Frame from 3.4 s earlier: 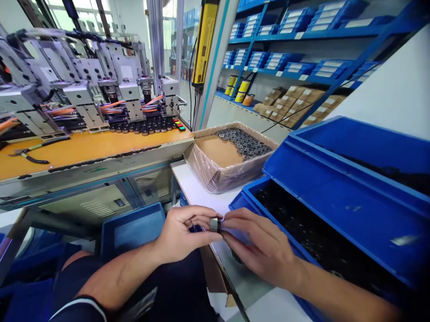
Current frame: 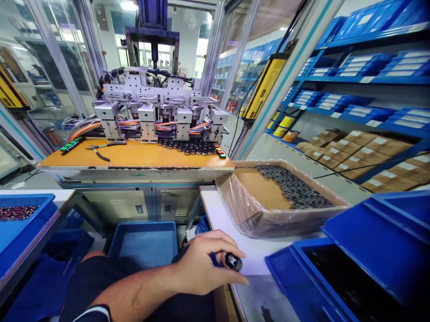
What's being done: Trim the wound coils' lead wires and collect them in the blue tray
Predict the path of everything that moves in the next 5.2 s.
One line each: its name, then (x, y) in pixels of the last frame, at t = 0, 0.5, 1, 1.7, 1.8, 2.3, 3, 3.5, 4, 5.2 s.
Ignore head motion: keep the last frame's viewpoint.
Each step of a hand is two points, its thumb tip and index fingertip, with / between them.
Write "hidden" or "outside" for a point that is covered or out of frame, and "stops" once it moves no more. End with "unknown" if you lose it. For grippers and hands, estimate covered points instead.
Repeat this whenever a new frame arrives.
metal stator core: (231, 261) (223, 251) (237, 267) (257, 286) (257, 287) (256, 294) (269, 302) (276, 285) (278, 292) hidden
black plastic end cap: hidden hidden hidden (267, 291) (267, 294) (264, 305) (272, 298) (277, 279) (279, 287) hidden
left hand: (256, 294)/(246, 257) (239, 282)/(232, 248) (250, 297)/(244, 256) (269, 319)/(267, 278) (268, 321)/(266, 279) outside/(262, 287) (274, 321)/(271, 294) (273, 292)/(271, 267) (272, 299)/(280, 277) (199, 153)/(199, 149)

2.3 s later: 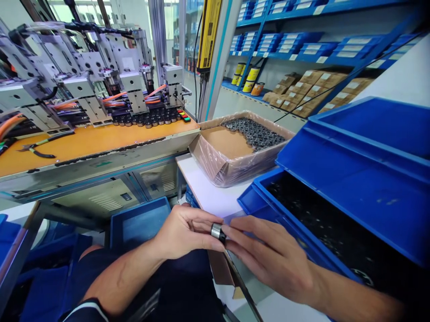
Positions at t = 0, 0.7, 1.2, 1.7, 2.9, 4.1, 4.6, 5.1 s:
metal stator core: (216, 231) (225, 233) (230, 218) (231, 222) hidden hidden hidden hidden
metal stator core: hidden hidden hidden hidden hidden (212, 173) (194, 216) (224, 227)
black plastic end cap: (222, 236) (227, 229) (231, 212) (232, 218) hidden hidden hidden hidden
black plastic end cap: hidden hidden hidden hidden hidden hidden (222, 227) (231, 230)
left hand: (224, 256)/(222, 223) (230, 245)/(227, 226) (227, 224)/(229, 205) (229, 229)/(233, 210) (159, 122)/(159, 119) (218, 178)/(220, 167) (201, 231)/(200, 207) (233, 250)/(230, 217)
right hand: (235, 242)/(225, 234) (237, 232)/(226, 229) (244, 220)/(236, 216) (247, 222)/(235, 219) unknown

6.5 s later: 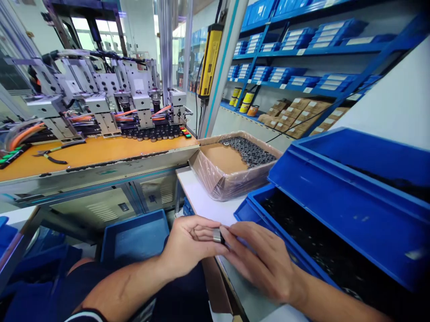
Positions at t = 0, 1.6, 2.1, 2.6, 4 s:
metal stator core: (217, 235) (189, 217) (175, 214) (197, 216) (221, 238)
black plastic end cap: (222, 237) (186, 217) (172, 214) (193, 215) hidden
left hand: (228, 254)/(220, 226) (199, 235)/(198, 212) (184, 229)/(185, 209) (207, 234)/(205, 209) (235, 261)/(224, 228)

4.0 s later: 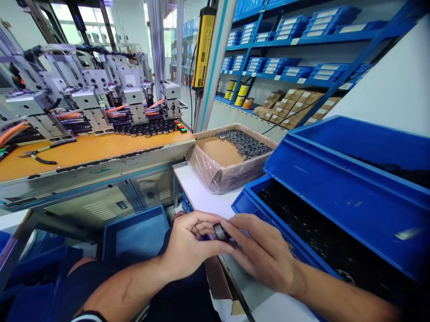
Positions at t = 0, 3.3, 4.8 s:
metal stator core: hidden (198, 178) (210, 228)
left hand: (234, 253)/(222, 221) (204, 184)/(204, 174) (219, 250)/(217, 219)
right hand: (227, 239)/(222, 228) (269, 193)/(264, 195) (224, 232)/(216, 227)

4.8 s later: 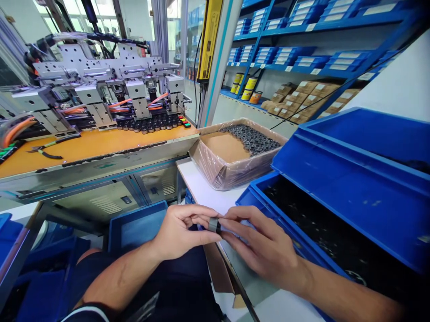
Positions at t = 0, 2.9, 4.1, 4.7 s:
metal stator core: (213, 224) (209, 221) (222, 230) (219, 224)
black plastic end cap: (219, 226) (205, 220) hidden hidden
left hand: (222, 246)/(221, 216) (219, 240)/(217, 216) (236, 255)/(225, 217) (230, 240)/(222, 216)

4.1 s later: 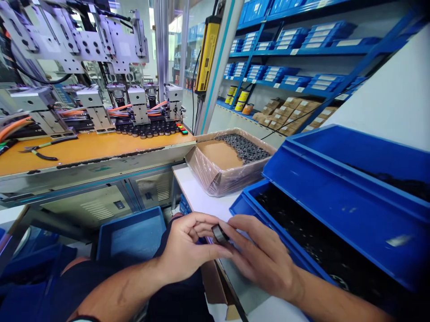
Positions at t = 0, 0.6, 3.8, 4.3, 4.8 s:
metal stator core: hidden hidden (174, 206) (202, 227) (212, 232)
black plastic end cap: (223, 233) (217, 225) hidden hidden hidden
black plastic end cap: hidden hidden (240, 187) (220, 231) (219, 235)
left hand: (231, 259)/(221, 222) (226, 244)/(218, 221) (179, 217)/(180, 200) (209, 247)/(208, 225) (221, 253)/(217, 224)
right hand: (228, 240)/(221, 228) (227, 234)/(218, 225) (238, 196)/(236, 192) (230, 230)/(222, 227) (231, 234)/(224, 231)

